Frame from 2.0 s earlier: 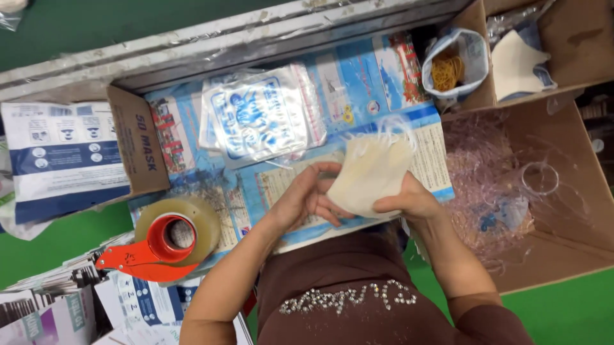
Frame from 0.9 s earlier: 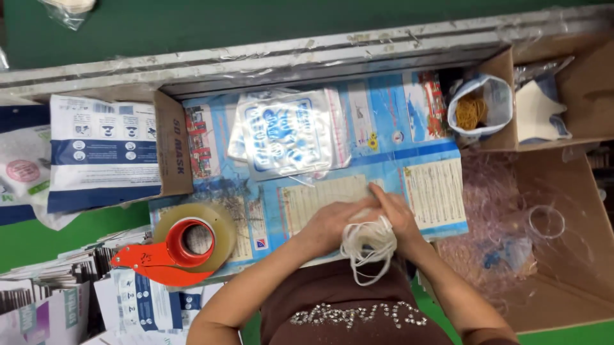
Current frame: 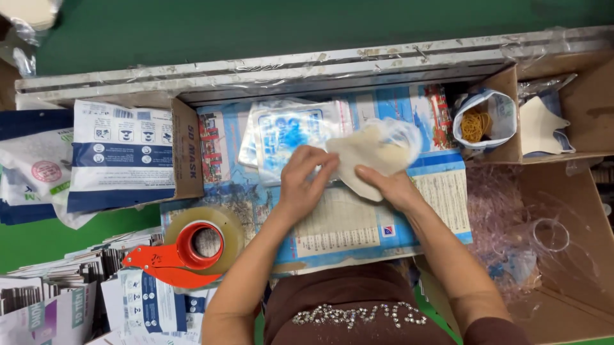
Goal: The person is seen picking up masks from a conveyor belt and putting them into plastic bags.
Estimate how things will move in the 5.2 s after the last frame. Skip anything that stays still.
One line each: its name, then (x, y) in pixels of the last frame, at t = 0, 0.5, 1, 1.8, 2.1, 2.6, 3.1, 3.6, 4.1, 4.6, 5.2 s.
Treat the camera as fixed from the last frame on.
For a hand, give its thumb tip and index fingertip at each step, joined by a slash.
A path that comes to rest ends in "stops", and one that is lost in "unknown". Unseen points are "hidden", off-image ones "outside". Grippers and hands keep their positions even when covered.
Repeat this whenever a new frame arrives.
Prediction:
stack of cream face masks: (372, 158) (384, 198) (372, 214) (376, 216) (380, 227) (386, 260) (377, 261) (387, 259) (385, 254) (390, 241) (385, 271)
clear plastic bag: (302, 153) (333, 215) (365, 224) (382, 214) (383, 221) (385, 256) (377, 254) (389, 250) (387, 244) (391, 233) (385, 265)
left hand: (329, 161)/(329, 155) (343, 197)/(326, 148) (376, 241)/(376, 202) (357, 212)/(360, 211) (359, 213)/(360, 204) (369, 240)/(375, 199) (366, 246)/(362, 190) (372, 239)/(374, 184) (371, 236)/(373, 182) (373, 215)/(385, 201) (337, 227)/(344, 232)
right hand: (360, 170)/(362, 155) (365, 216)/(364, 194) (353, 238)/(353, 219) (445, 183)/(458, 172) (409, 205)/(413, 197) (417, 211)/(427, 207) (373, 207)/(371, 184) (405, 206)/(409, 190) (406, 180)/(410, 178) (489, 224)/(490, 215) (432, 235)/(426, 234)

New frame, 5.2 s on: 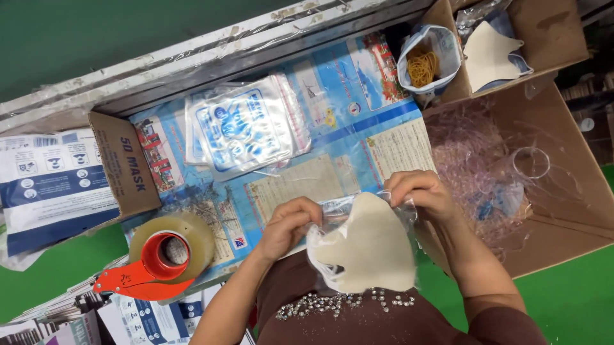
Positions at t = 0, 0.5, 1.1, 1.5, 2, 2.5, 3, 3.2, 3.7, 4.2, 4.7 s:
stack of cream face masks: (366, 246) (348, 201) outside stops
clear plastic bag: (365, 241) (345, 198) outside stops
stack of cream face masks: hidden hidden outside outside (312, 178) (324, 190) (333, 219) (334, 229) (348, 178) (317, 110) (336, 148)
clear plastic bag: hidden hidden (246, 125) (246, 125) (246, 125) (246, 125) (246, 125) (246, 125) (246, 125) (240, 130) (262, 180)
left hand: (307, 214)/(315, 218) (311, 199)/(301, 199) (248, 163)/(243, 153) (274, 171)/(250, 143) (320, 200)/(302, 168) (315, 228)/(316, 203) (334, 224)/(334, 205) (332, 222)/(336, 206) (304, 173)/(299, 156) (264, 116)/(262, 115) (291, 187)/(288, 173)
right hand: (402, 204)/(395, 204) (384, 160)/(385, 145) outside outside (321, 206)/(315, 157) (340, 213)/(341, 178) (332, 209)/(327, 176) (337, 205)/(331, 178) (328, 178)/(322, 155) (307, 132)/(306, 113) (319, 175)/(320, 150)

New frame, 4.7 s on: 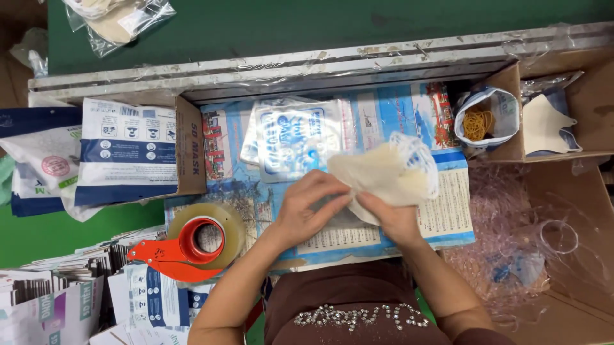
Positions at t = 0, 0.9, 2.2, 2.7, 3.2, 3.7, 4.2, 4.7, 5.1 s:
stack of cream face masks: (384, 174) (371, 224) (368, 225) (383, 247) (380, 260) (218, 67) (164, 39) stops
clear plastic bag: (321, 187) (364, 231) (365, 214) (387, 237) (380, 255) (214, 64) (164, 43) stops
stack of cream face masks: hidden hidden hidden hidden hidden outside outside (343, 154) (346, 200)
left hand: (345, 199)/(345, 186) (385, 232)/(379, 210) (348, 199)/(359, 178) (373, 211)/(388, 196) (333, 235)/(341, 233) (227, 113)/(213, 104) (281, 184)/(283, 174) (347, 168)/(345, 149) (348, 224)/(334, 176)
right hand: (363, 195)/(367, 173) (381, 234)/(376, 227) outside (427, 229)/(418, 202) (434, 227)/(426, 223) (411, 67)/(425, 40) outside (370, 172)/(363, 143) (353, 228)/(355, 194)

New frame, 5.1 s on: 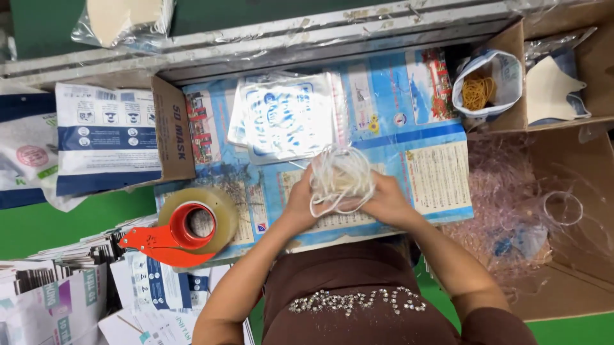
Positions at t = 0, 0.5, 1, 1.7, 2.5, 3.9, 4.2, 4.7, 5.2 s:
stack of cream face masks: (342, 180) (352, 210) (351, 210) (382, 108) (371, 149) (369, 204) (370, 217) (374, 236) (377, 209)
clear plastic bag: (291, 117) (291, 117) (291, 117) (287, 111) (309, 156) (368, 192) (368, 201) (371, 219) (370, 198)
left hand: (345, 204)/(329, 156) (343, 212)/(345, 185) (351, 225)/(351, 203) (317, 117)/(307, 98) (334, 177)/(337, 163) (354, 196)/(351, 191) (359, 212)/(358, 206) (363, 208)/(353, 155) (351, 190)/(357, 167)
right hand: (351, 208)/(353, 173) (359, 207)/(367, 169) (357, 206)/(356, 182) (360, 122)/(357, 112) (357, 165)/(357, 146) (395, 199)/(404, 162) (431, 167)/(431, 161) (365, 170)/(364, 148) outside

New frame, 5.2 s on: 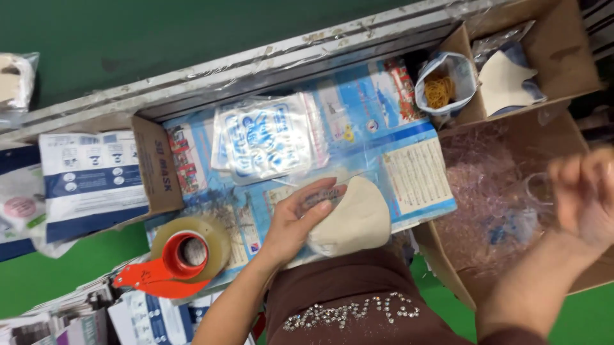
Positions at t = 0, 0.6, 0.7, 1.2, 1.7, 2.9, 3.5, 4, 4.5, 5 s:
stack of cream face masks: (353, 218) (382, 243) (373, 253) (363, 229) (183, 53) outside stops
clear plastic bag: (347, 209) (378, 234) (370, 249) (361, 227) (174, 50) outside stops
stack of cream face masks: hidden hidden hidden hidden outside (311, 172) (324, 209) (328, 234) (337, 240) (328, 248)
left hand: (328, 204)/(333, 181) (339, 216)/(356, 196) (328, 223)/(344, 208) (320, 231)/(313, 228) (179, 118)/(163, 116) (319, 191)/(309, 167) (325, 243)/(329, 213) (337, 236)/(334, 216) (334, 236)/(341, 217) (334, 241)/(341, 226)
right hand: (606, 171)/(588, 193) (404, 219)/(390, 194) (393, 216)/(386, 208) (393, 212)/(392, 204) (386, 80)/(396, 55) (346, 199)/(344, 150) (339, 214)/(341, 179) (340, 218)/(335, 195) (337, 223)/(331, 188) (325, 229)/(320, 213)

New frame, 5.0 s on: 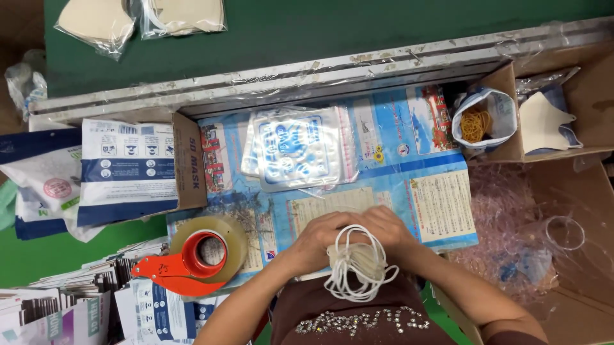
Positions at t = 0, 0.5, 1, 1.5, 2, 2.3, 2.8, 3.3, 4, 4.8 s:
stack of cream face masks: (358, 261) (369, 136) (372, 171) (389, 235) (366, 227) (366, 238) (378, 256) (378, 240) (395, 277) (275, 64)
clear plastic bag: (302, 149) (299, 148) (317, 189) (357, 233) (365, 219) (365, 223) (374, 241) (371, 227) (386, 275) (275, 62)
left hand: (359, 255)/(368, 241) (328, 144)/(326, 140) (346, 201)/(348, 191) (372, 247)/(372, 223) (364, 218)/(368, 209) (360, 217)/(367, 210) (369, 224)/(364, 177) (355, 211)/(367, 191) (341, 246)/(355, 245) (263, 112)/(250, 109)
right hand: (349, 241)/(346, 225) (360, 153)/(361, 144) (363, 186)/(357, 170) (359, 244)/(353, 225) (388, 210)/(389, 201) (383, 214)/(388, 204) (374, 188)/(374, 171) (517, 233)/(514, 235) (422, 240)/(417, 237) (432, 193)/(433, 185)

